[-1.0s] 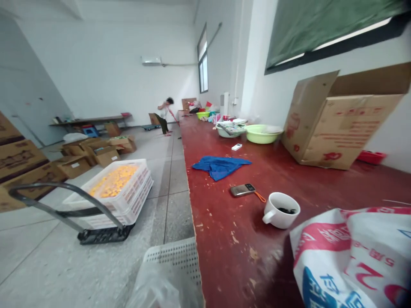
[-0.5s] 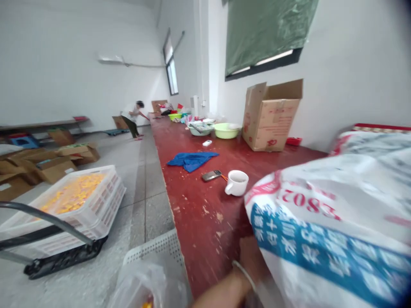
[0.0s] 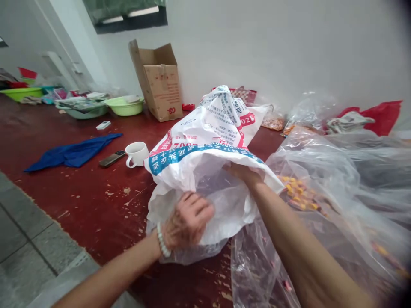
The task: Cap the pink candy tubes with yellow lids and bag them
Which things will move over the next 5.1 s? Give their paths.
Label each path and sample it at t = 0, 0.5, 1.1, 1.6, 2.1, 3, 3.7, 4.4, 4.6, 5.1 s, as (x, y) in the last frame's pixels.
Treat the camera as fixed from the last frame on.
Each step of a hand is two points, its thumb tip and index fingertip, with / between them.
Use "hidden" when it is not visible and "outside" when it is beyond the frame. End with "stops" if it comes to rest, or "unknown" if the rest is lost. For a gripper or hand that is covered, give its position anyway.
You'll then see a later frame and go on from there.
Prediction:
white printed woven sack: (209, 167) (201, 174) (196, 177) (196, 178) (196, 182) stops
clear plastic tube: hidden hidden hidden hidden hidden (153, 292) outside outside outside outside
yellow lid with pink candy: hidden hidden hidden hidden hidden hidden outside outside outside (169, 201)
left hand: (197, 209)/(208, 203) (209, 151)/(205, 143) (199, 223)/(206, 204) (203, 215)/(213, 198) (202, 219)/(205, 207) outside/(170, 273) outside outside outside (175, 212)/(175, 196)
right hand: (223, 166)/(225, 154) (211, 191)/(212, 178) (371, 265)/(360, 256) (333, 228)/(333, 226) (305, 269)/(298, 261) (291, 279)/(291, 278) outside outside outside outside/(369, 303)

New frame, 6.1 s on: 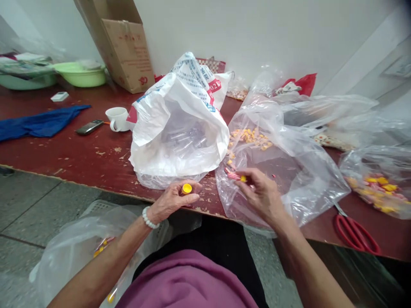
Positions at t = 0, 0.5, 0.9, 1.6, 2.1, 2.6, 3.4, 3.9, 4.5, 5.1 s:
clear plastic tube: (185, 198) (197, 211) (197, 211) hidden hidden hidden hidden hidden hidden hidden
yellow lid with pink candy: (187, 189) (198, 197) (198, 198) hidden hidden hidden hidden hidden hidden hidden
clear plastic tube: (191, 184) (208, 205) (207, 213) hidden hidden hidden hidden hidden hidden hidden
yellow lid with pink candy: (240, 178) (212, 191) (211, 199) hidden hidden hidden hidden hidden hidden hidden
clear plastic tube: hidden hidden hidden hidden hidden hidden (183, 206) (184, 216) (140, 223) (105, 231)
yellow lid with pink candy: hidden (258, 176) (258, 176) (258, 176) (257, 176) (264, 179) (198, 197) (191, 202) (142, 215) (102, 221)
left hand: (198, 197)/(201, 189) (211, 206)/(211, 209) (212, 207)/(214, 205) (113, 254)/(113, 246) (120, 216)/(117, 208) (174, 151)/(173, 146) (190, 213)/(198, 195) (191, 209)/(196, 205) (151, 202)/(154, 207) (118, 215)/(118, 221)
right hand: (237, 182)/(236, 174) (213, 208)/(218, 181) (199, 218)/(206, 200) (240, 185)/(244, 176) (255, 179)/(252, 174) (260, 179)/(261, 176) (203, 199)/(200, 191) (191, 222)/(189, 201) (246, 179)/(245, 177) (231, 169)/(233, 168)

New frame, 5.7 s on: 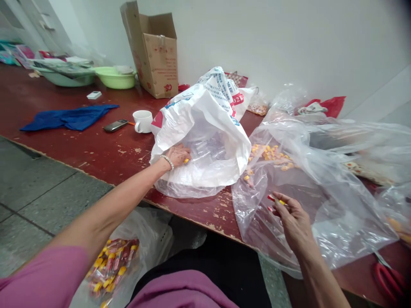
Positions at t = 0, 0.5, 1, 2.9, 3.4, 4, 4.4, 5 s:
clear plastic tube: (155, 207) (181, 187) (187, 218) hidden hidden hidden hidden hidden
yellow lid with pink candy: (186, 161) (187, 186) (190, 205) hidden hidden hidden hidden hidden
clear plastic tube: hidden (198, 182) (200, 216) hidden hidden hidden hidden hidden
yellow lid with pink candy: (278, 201) (224, 189) (207, 206) hidden hidden hidden hidden hidden
clear plastic tube: hidden hidden hidden hidden hidden (203, 202) (207, 202) (205, 226)
yellow lid with pink candy: hidden hidden hidden hidden (284, 211) (229, 196) (225, 212) (221, 219)
left hand: (185, 158)/(188, 162) (197, 189)/(200, 181) (207, 217)/(208, 218) (131, 205)/(135, 193) (192, 161)/(192, 159) (210, 218)/(206, 208) (208, 211)/(204, 201) (209, 233)/(211, 228)
right hand: (273, 199)/(273, 194) (224, 192)/(229, 185) (193, 229)/(207, 206) (262, 190)/(261, 191) (285, 211)/(284, 206) (230, 197)/(233, 192) (226, 215)/(227, 209) (223, 222)/(223, 215)

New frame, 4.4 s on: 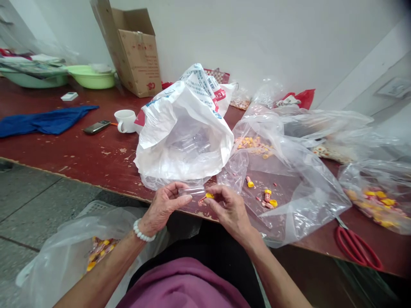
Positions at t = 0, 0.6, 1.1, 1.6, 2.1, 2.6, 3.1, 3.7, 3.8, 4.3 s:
clear plastic tube: (191, 191) (192, 213) (195, 214) (202, 221) (187, 190) (186, 184) (186, 178) (194, 213) (194, 214) (196, 219)
yellow lid with pink candy: (207, 197) (205, 204) (208, 207) (207, 205) (188, 177) (190, 157) (192, 178) (196, 200) (200, 206) (200, 206)
clear plastic tube: hidden hidden hidden hidden hidden hidden (205, 178) (206, 208) (206, 209) (207, 216)
yellow lid with pink candy: (250, 183) (250, 183) (250, 183) (250, 183) (250, 183) (251, 182) (233, 177) (208, 194) (204, 203) (210, 199)
left hand: (193, 198)/(189, 190) (196, 218)/(197, 214) (201, 221)/(200, 217) (207, 216)/(207, 214) (200, 185)/(200, 182) (190, 153)/(192, 158) (204, 181)/(204, 175) (214, 214)/(210, 212) (216, 219)/(212, 214) (213, 216)/(213, 217)
right hand: (208, 199)/(209, 195) (207, 206)/(207, 200) (209, 210)/(205, 206) (196, 244)/(207, 202) (217, 208)/(229, 178) (249, 182)/(249, 179) (238, 181)/(234, 173) (194, 223)/(206, 195) (195, 219)/(202, 201) (197, 240)/(210, 200)

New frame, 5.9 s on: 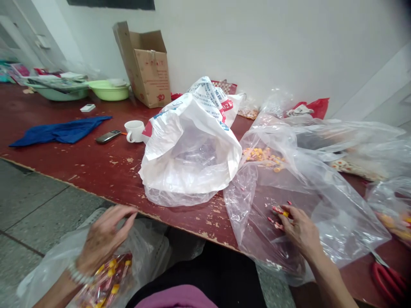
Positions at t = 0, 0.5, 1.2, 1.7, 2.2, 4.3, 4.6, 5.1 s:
clear plastic tube: hidden hidden (199, 228) (199, 234) (203, 241) (184, 172) (180, 169) (193, 194)
yellow lid with pink candy: (282, 213) (272, 216) (216, 222) (209, 234) (210, 226) (187, 168) (182, 164) (195, 188)
left hand: (134, 218)/(137, 213) (189, 164)/(190, 165) (206, 239)/(209, 237) (210, 247)/(205, 244) (213, 229)/(211, 238) (190, 168)/(185, 162) (190, 165)/(186, 162) (210, 192)/(203, 183)
right hand: (280, 212)/(279, 207) (271, 219)/(275, 213) (219, 227)/(220, 214) (212, 239)/(203, 228) (193, 262)/(206, 230) (258, 171)/(257, 172) (258, 181)/(257, 178) (267, 189)/(267, 186)

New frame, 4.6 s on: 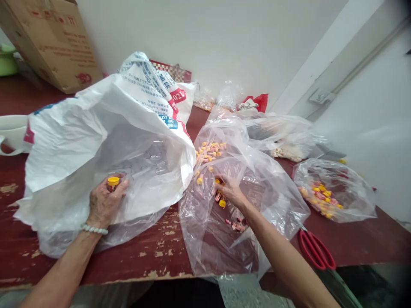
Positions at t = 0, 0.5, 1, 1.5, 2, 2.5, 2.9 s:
clear plastic tube: (111, 189) (119, 237) (143, 283) (139, 296) (140, 300) outside outside
yellow lid with pink candy: (113, 181) (123, 225) (149, 267) (146, 277) (133, 279) outside outside
clear plastic tube: hidden (139, 220) (161, 266) (163, 272) (161, 282) outside outside
yellow lid with pink candy: hidden (225, 190) (222, 206) (184, 273) (183, 285) (180, 284) (179, 289)
left hand: (127, 181)/(123, 176) (145, 227)/(142, 209) (169, 279)/(170, 256) (168, 286)/(172, 255) (155, 263)/(161, 264) outside outside
right hand: (214, 184)/(214, 180) (223, 192)/(223, 187) (222, 208)/(221, 198) (188, 275)/(193, 252) (181, 290)/(185, 283) (189, 283)/(187, 262) outside/(178, 275)

